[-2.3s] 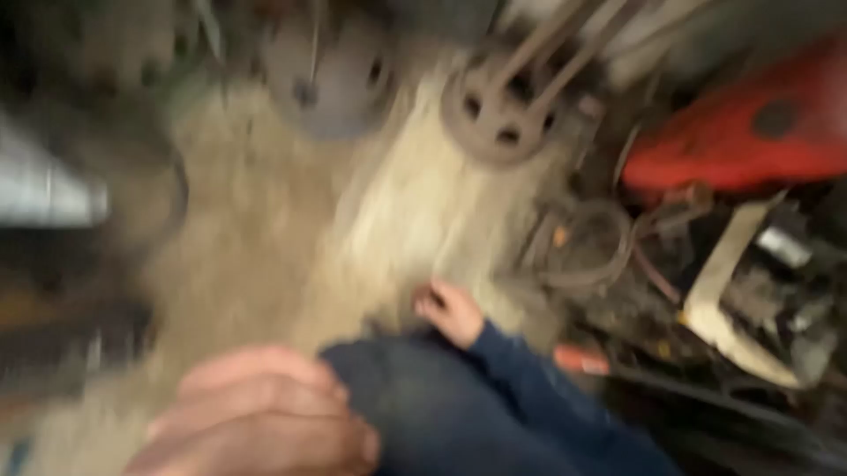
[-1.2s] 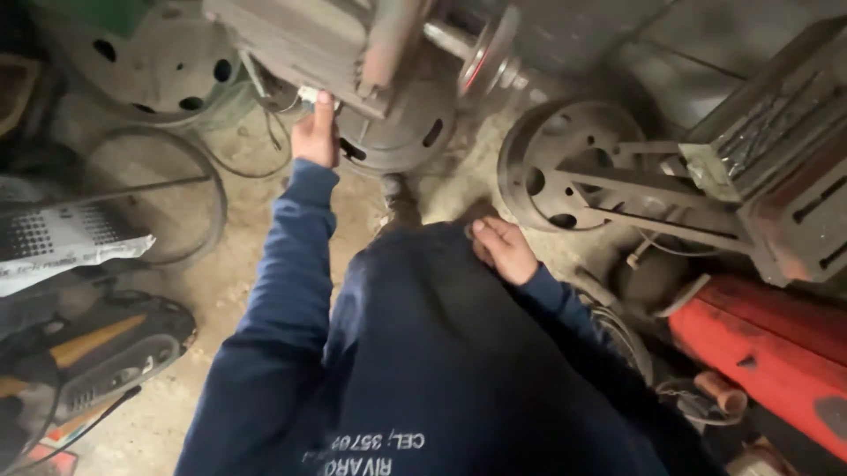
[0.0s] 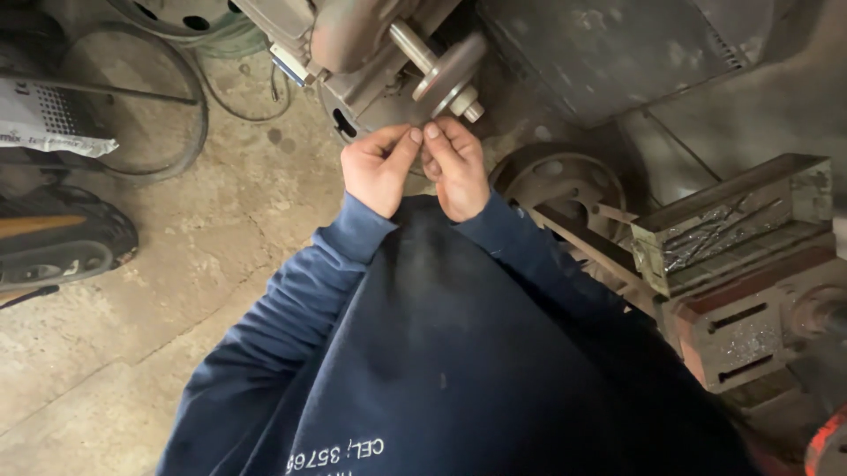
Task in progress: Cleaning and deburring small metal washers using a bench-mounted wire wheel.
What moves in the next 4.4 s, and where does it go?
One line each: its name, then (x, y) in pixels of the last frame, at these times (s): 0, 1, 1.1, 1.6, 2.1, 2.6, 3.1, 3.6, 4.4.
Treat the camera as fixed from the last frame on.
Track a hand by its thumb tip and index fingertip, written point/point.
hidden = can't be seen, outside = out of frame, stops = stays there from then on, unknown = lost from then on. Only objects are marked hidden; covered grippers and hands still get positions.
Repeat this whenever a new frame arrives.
small metal washer: (422, 127) (416, 129) (418, 127) (418, 124) (408, 134) (419, 130) (408, 136) (417, 131) (404, 138)
left hand: (415, 134)/(417, 132) (407, 136)/(416, 134) (409, 130)/(417, 133) (410, 125)/(423, 129) (397, 132)/(404, 135) (408, 134)/(416, 129) (400, 142)/(398, 145) (412, 148)/(412, 134) (396, 136)/(397, 140)
right hand: (433, 127)/(425, 136) (429, 134)/(416, 142) (431, 131)/(421, 137) (428, 133)/(412, 136) (417, 139)/(408, 159) (432, 130)/(418, 137) (415, 143)/(410, 156) (434, 128)/(422, 144) (409, 147)/(419, 164)

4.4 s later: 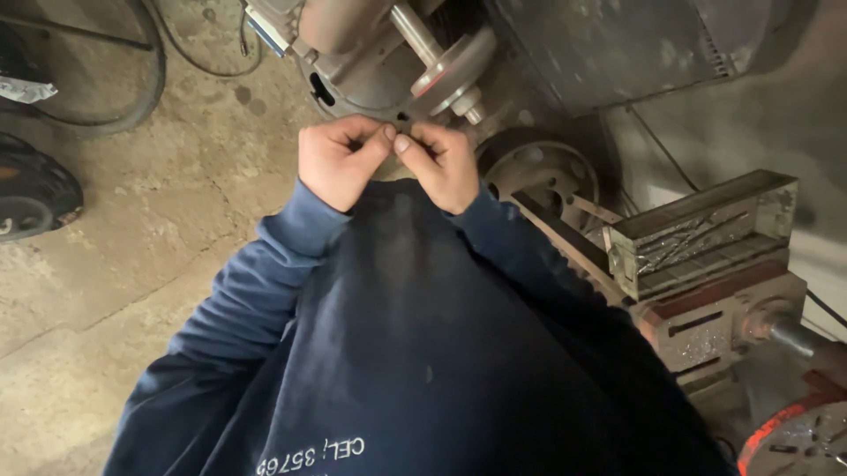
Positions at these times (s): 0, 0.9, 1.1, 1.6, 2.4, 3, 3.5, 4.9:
small metal washer: (396, 131) (410, 126) (407, 128) (408, 125) (407, 135) (415, 125) (409, 135) (392, 252)
left hand: (389, 131)/(389, 135) (403, 135)/(405, 123) (401, 139)/(404, 134) (402, 142)/(406, 131) (396, 149)/(409, 142) (409, 163)/(406, 123) (400, 156)/(406, 135) (352, 343)/(345, 338)
right hand: (400, 140)/(409, 158) (425, 125)/(407, 127) (417, 133)/(407, 140) (422, 126)/(417, 130) (418, 140)/(409, 145) (427, 129)/(417, 146) (418, 142)/(409, 154) (399, 256)/(403, 263)

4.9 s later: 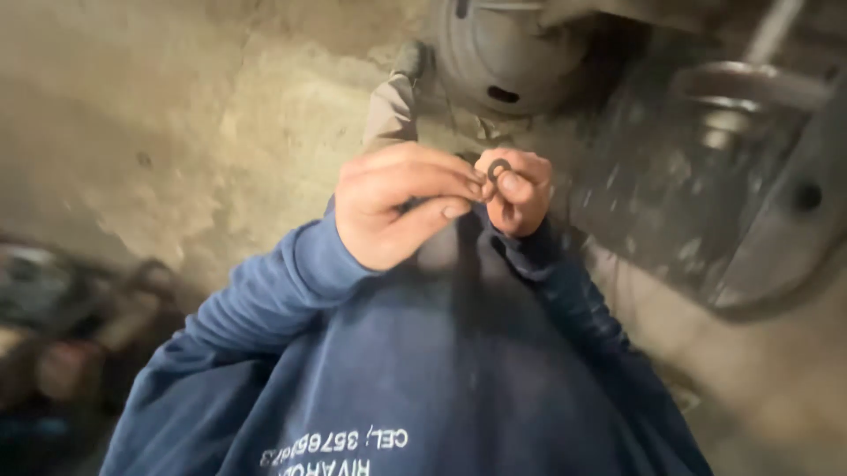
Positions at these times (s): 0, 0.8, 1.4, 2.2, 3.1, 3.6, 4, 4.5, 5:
small metal washer: (499, 171) outside (202, 55) (500, 98) (659, 103) (669, 108) (635, 103) (660, 103) (650, 114)
left hand: (460, 200)/(468, 188) outside (201, 69)/(202, 37) (485, 110)/(504, 105) (664, 102)/(657, 105) (682, 106)/(666, 113) (633, 100)/(623, 107) (660, 121)/(680, 88) (668, 117)/(663, 118)
right hand: (507, 178)/(490, 189) outside/(19, 167) (223, 64)/(211, 44) (500, 110)/(481, 118) (658, 112)/(646, 107) (662, 117)/(652, 101) (626, 114)/(604, 127) (654, 108)/(644, 104) (633, 121)/(612, 121)

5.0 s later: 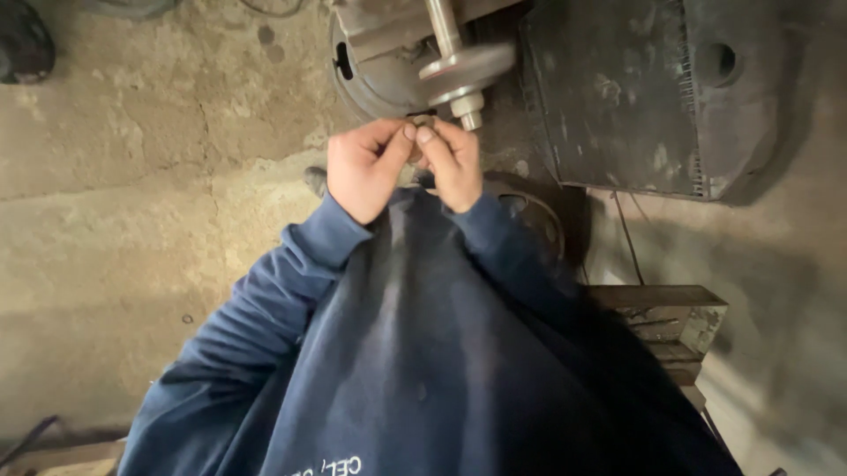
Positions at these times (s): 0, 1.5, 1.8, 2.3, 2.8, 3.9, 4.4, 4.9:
small metal washer: (418, 124) (401, 124) (410, 113) (419, 102) (414, 114) (418, 103) (406, 110) (420, 107)
left hand: (410, 130)/(418, 128) (395, 129)/(389, 131) (406, 133)/(409, 112) (412, 114)/(413, 105) (403, 116)/(413, 119) (413, 119)/(409, 96) (397, 117)/(399, 116) (419, 137)/(413, 100)
right hand: (422, 131)/(409, 138) (408, 128)/(409, 127) (424, 117)/(420, 130) (431, 105)/(423, 106) (423, 124)/(416, 129) (432, 106)/(423, 103) (417, 117)/(407, 127) (435, 105)/(421, 98)

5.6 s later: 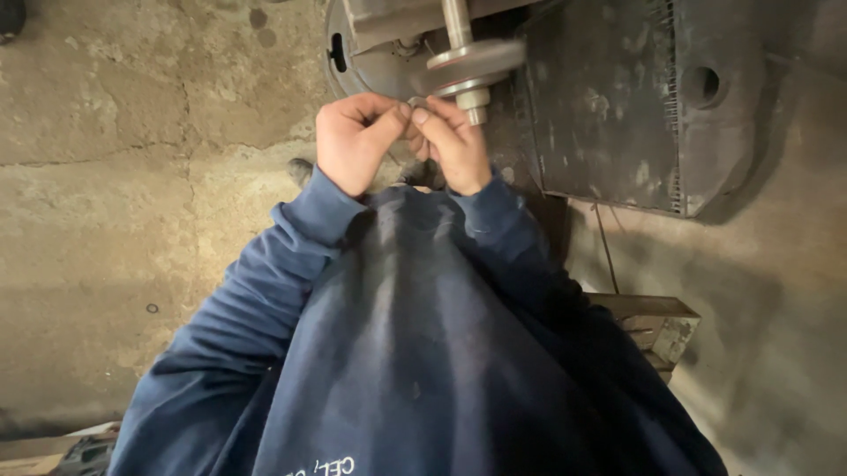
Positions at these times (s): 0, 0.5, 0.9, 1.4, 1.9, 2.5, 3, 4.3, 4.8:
small metal washer: (414, 104) (413, 96) (408, 109) (415, 98) (228, 183) outside outside outside hidden
left hand: (402, 108)/(409, 119) (403, 111)/(410, 92) (395, 109)/(400, 112) (405, 102)/(418, 109) (234, 193)/(229, 153) outside outside outside outside
right hand: (420, 112)/(411, 119) (429, 99)/(414, 100) (416, 116)/(399, 133) (427, 107)/(408, 109) (234, 189)/(224, 178) outside outside outside outside

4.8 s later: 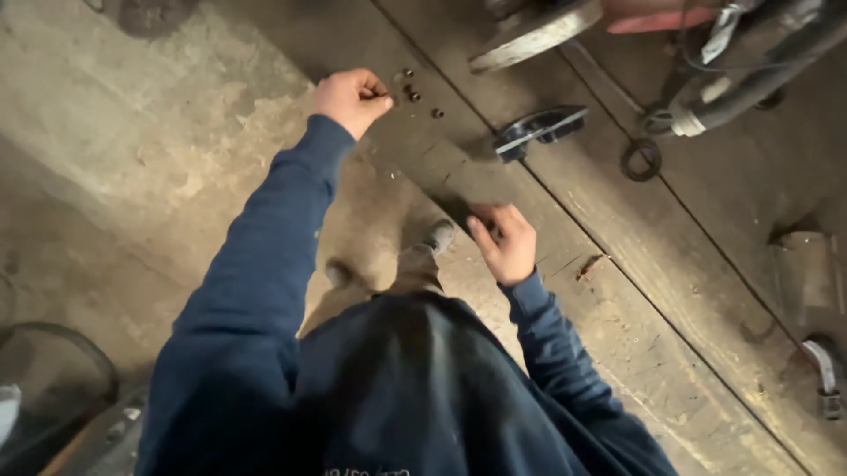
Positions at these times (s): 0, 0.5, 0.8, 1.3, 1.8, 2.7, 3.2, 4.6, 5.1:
small metal washer: (386, 97) (58, 222) outside outside outside outside outside outside outside
left hand: (389, 101)/(381, 93) (38, 229)/(43, 213) outside outside outside outside outside outside outside
right hand: (473, 221)/(476, 210) (65, 238)/(68, 228) outside outside outside outside outside outside outside

